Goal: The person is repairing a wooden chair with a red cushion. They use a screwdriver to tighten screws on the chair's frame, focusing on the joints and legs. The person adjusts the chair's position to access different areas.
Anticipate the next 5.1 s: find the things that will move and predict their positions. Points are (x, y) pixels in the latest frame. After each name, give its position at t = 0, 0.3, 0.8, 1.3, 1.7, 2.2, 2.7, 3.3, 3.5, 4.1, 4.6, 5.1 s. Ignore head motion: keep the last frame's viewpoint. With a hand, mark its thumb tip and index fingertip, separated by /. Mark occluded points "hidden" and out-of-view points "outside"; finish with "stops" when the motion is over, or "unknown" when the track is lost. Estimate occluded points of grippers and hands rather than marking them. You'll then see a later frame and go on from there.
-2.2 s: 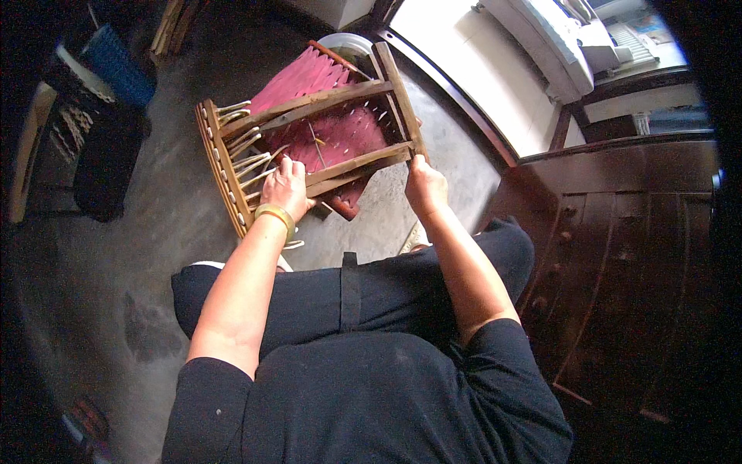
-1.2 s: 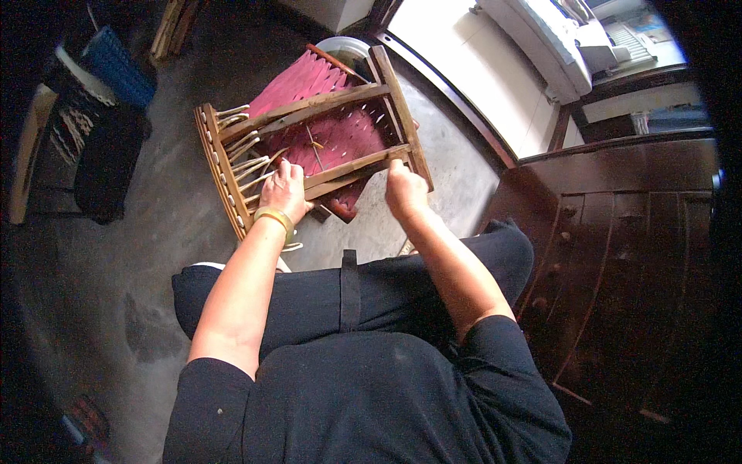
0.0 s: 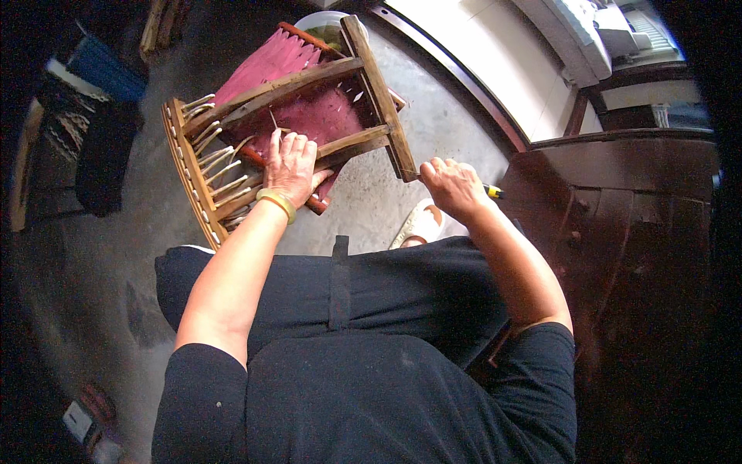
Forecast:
metal hand tool with yellow-black handle: (459, 184) (462, 182) (444, 129) (438, 110) (435, 118) (446, 149) (424, 156) (400, 126) hidden hidden hidden hidden
right hand: (431, 178)/(432, 175) (431, 180)/(434, 176) (414, 128)/(419, 125) (408, 109)/(411, 104) (402, 111)/(405, 107) (418, 143)/(424, 141) (425, 164)/(430, 163) (402, 141)/(407, 138) (380, 105)/(382, 100) (366, 90)/(371, 88) (367, 91)/(373, 91) (357, 97)/(361, 94)

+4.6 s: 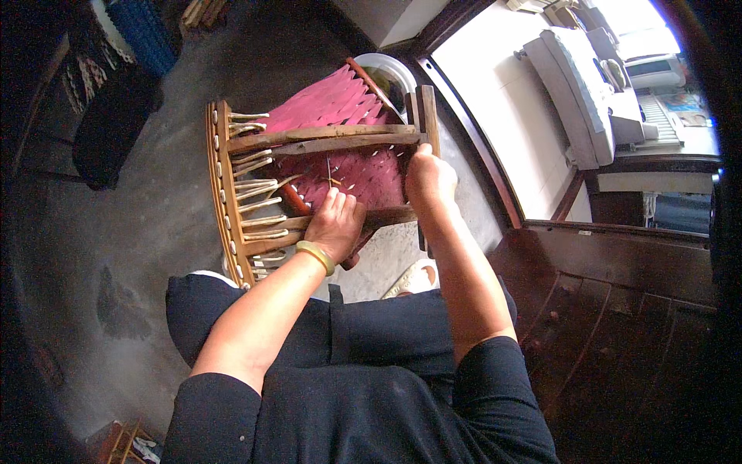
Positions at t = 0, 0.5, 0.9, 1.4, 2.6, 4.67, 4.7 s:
left hand: (355, 218)/(354, 210) (358, 232)/(352, 209) (356, 223)/(352, 212) (354, 220)/(354, 209) (358, 226)/(352, 211) (338, 221)/(323, 201) (337, 221)/(323, 200)
right hand: (418, 162)/(422, 163) (407, 165)/(411, 163) (401, 163)/(405, 160) (412, 163)/(417, 160) (412, 157)/(418, 157) (341, 163)/(348, 162) (341, 161)/(347, 160)

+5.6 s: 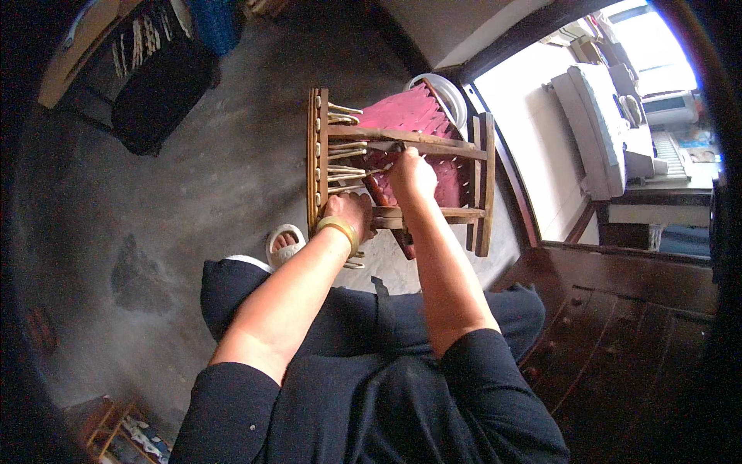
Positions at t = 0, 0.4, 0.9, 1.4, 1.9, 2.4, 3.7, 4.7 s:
metal hand tool with yellow-black handle: (400, 151) (368, 151) (372, 149) (378, 148) (391, 155) (414, 156) (433, 155) (375, 153)
left hand: (367, 234)/(356, 210) (364, 213)/(362, 206) (364, 218)/(360, 211) (366, 218)/(362, 210) (367, 218)/(363, 210) (363, 214)/(360, 206) (361, 214)/(358, 202) (366, 224)/(363, 214)
right hand: (401, 164)/(405, 164) (374, 167)/(382, 165) (381, 165)/(388, 165) (387, 165)/(392, 165) (396, 168)/(404, 168) (410, 168)/(415, 168) (423, 166)/(431, 166) (383, 166)/(391, 163)

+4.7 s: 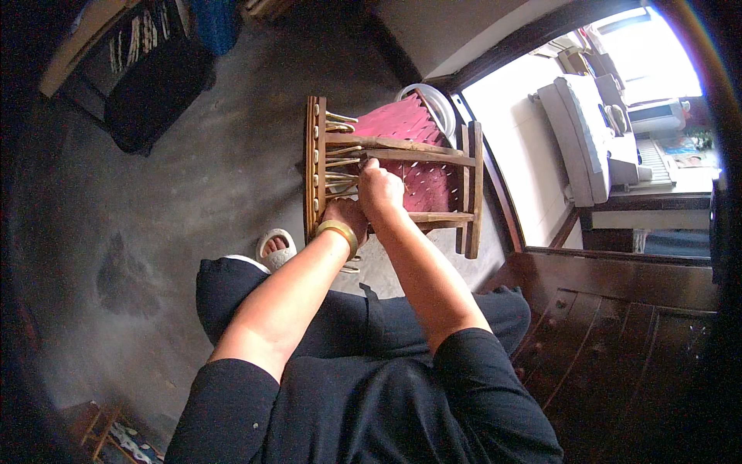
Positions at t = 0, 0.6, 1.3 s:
metal hand tool with yellow-black handle: (364, 161) (369, 167) (374, 173)
right hand: (371, 174)/(379, 171) (396, 176)/(404, 175) (383, 180)/(393, 177)

